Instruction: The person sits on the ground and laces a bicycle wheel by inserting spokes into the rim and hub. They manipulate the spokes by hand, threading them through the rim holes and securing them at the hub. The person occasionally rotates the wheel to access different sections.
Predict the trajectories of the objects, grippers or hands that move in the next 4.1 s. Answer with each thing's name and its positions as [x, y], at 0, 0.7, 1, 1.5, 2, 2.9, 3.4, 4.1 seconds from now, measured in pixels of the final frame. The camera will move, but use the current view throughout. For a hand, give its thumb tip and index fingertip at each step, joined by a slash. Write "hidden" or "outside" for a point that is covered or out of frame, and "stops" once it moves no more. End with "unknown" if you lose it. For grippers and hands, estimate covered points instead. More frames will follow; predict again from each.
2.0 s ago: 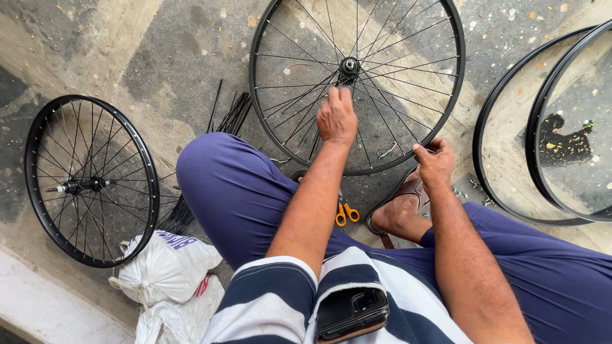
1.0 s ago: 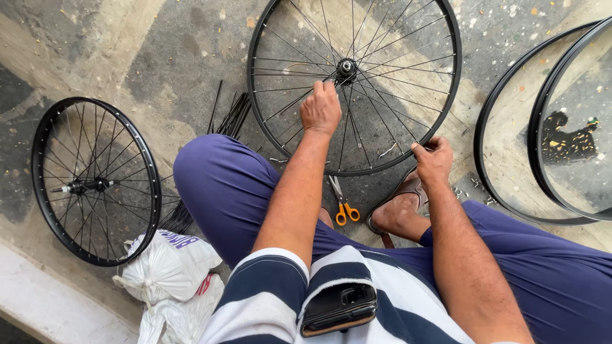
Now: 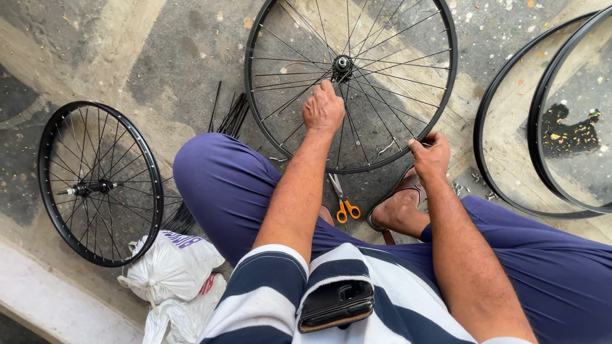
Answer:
black partly laced bicycle wheel: [347, 66] [348, 62] [348, 59] [351, 66] [372, 75] [321, 94] [312, 92] [263, 61]
left hand: [331, 94]/[325, 91] [354, 118]/[342, 111] [383, 129]/[368, 127] [395, 148]/[385, 137] [408, 135]/[397, 121] [306, 151]/[315, 141] [298, 137]/[310, 126] [273, 113]/[293, 95]
right hand: [410, 142]/[422, 138] [404, 142]/[422, 134] [406, 139]/[424, 132] [418, 134]/[432, 127] outside [460, 218]/[493, 214] [441, 235]/[446, 230] [452, 224]/[463, 203]

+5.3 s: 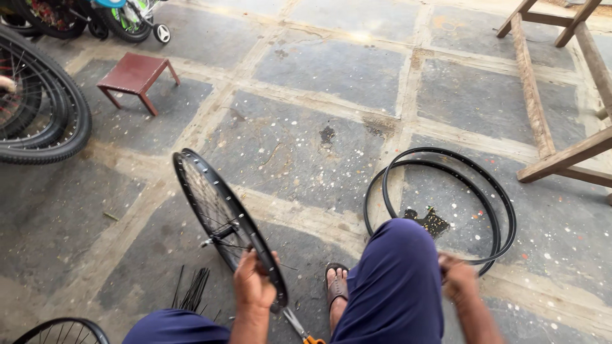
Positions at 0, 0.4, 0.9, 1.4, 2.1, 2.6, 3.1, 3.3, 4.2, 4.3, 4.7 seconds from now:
black partly laced bicycle wheel: [228, 229] [244, 232] [244, 232] [245, 235] [243, 233] [245, 232] [246, 239] stops
left hand: [255, 249]/[256, 244] [280, 246]/[280, 243] [281, 246]/[279, 242] [283, 246]/[281, 242] [283, 244]/[282, 240] [283, 246]/[281, 238] [278, 243]/[280, 239] [274, 243]/[276, 248] [280, 238]/[286, 226] [277, 239]/[284, 228] [282, 236]/[293, 229]
right hand: [437, 251]/[432, 248] [425, 199]/[423, 195] [331, 251]/[336, 255] [326, 253]/[324, 254] [293, 251]/[291, 243] [295, 247]/[298, 231] [283, 233]/[281, 226] [276, 229]/[277, 221] [279, 230]/[278, 220] stops

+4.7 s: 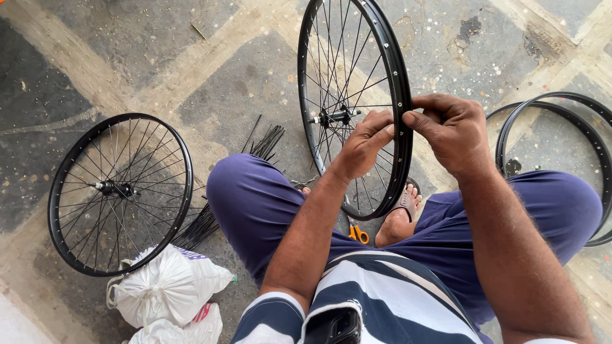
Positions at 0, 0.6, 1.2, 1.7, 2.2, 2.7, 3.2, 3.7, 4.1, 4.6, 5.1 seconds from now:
handful of small silver spoke nipples: hidden hidden hidden hidden hidden [420, 180] [424, 180] [398, 150] hidden hidden hidden
left hand: [395, 128]/[409, 127] [393, 128]/[400, 135] [377, 121]/[376, 117] [378, 146]/[373, 144] [379, 135]/[379, 131] [378, 134]/[379, 132] [379, 136]/[379, 133] [381, 135]/[381, 132] [382, 135]/[382, 130] stops
right hand: [407, 116]/[407, 103] [402, 118]/[404, 106] [402, 111]/[404, 101] [401, 92]/[403, 81] [427, 150]/[421, 144] [424, 172]/[414, 162] [427, 167]/[423, 163] [399, 156]/[402, 148] [395, 148]/[397, 139] [403, 118]/[411, 128] [375, 83]/[390, 96]

